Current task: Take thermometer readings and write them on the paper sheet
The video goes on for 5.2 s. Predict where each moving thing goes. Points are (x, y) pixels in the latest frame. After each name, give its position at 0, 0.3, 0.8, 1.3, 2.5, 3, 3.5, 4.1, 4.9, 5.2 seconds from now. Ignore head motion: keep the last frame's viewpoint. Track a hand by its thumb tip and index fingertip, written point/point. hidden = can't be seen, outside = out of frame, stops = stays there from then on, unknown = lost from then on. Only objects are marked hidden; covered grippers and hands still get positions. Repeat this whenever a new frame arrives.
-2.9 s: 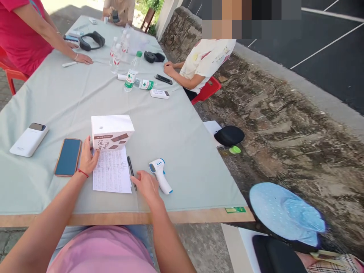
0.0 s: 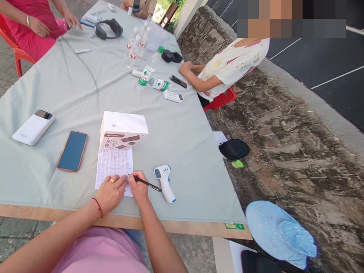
black pen: (147, 183) (146, 183) (146, 183) (140, 179) (143, 180) (143, 180) (143, 180) (143, 180) (143, 174) (149, 177)
white and blue infrared thermometer: (165, 182) (165, 182) (165, 182) (165, 182) (125, 158) (126, 157) (125, 158) (161, 171) (166, 179) (166, 179)
left hand: (123, 188)/(127, 182) (123, 188)/(127, 182) (123, 188)/(127, 183) (113, 171)/(112, 163) (103, 143)/(102, 134) (104, 143)/(102, 134) (104, 143)/(102, 134) (105, 145)/(100, 131) (119, 173)/(125, 168) (120, 174)/(124, 161)
right hand: (131, 175)/(132, 178) (131, 175)/(132, 178) (132, 175)/(133, 178) (141, 170)/(136, 162) (120, 159)/(119, 161) (119, 159)/(117, 159) (118, 158)/(118, 159) (156, 173)/(155, 172) (143, 181)/(144, 183) (147, 180)/(146, 179)

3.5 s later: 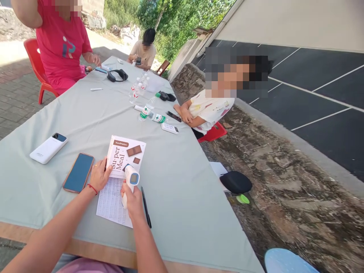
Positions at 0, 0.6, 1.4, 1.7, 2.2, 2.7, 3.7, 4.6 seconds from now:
black pen: (146, 207) (146, 207) (146, 202) (152, 205) (144, 209) (159, 208) (149, 212) (149, 212)
white and blue infrared thermometer: (130, 182) (165, 199) (170, 210) stops
left hand: (111, 165)/(109, 157) (112, 167)/(109, 154) (122, 198)/(128, 192) (123, 199)/(128, 185) (126, 201)/(127, 201) (124, 203)/(125, 197) (126, 206)/(126, 200) (126, 206)/(127, 200)
right hand: (123, 182)/(122, 182) (160, 200)/(158, 200) (145, 209)/(146, 212) (151, 208)/(149, 208) (158, 226)/(138, 206) (140, 199)/(141, 200) (132, 203)/(132, 205) (133, 204)/(133, 206)

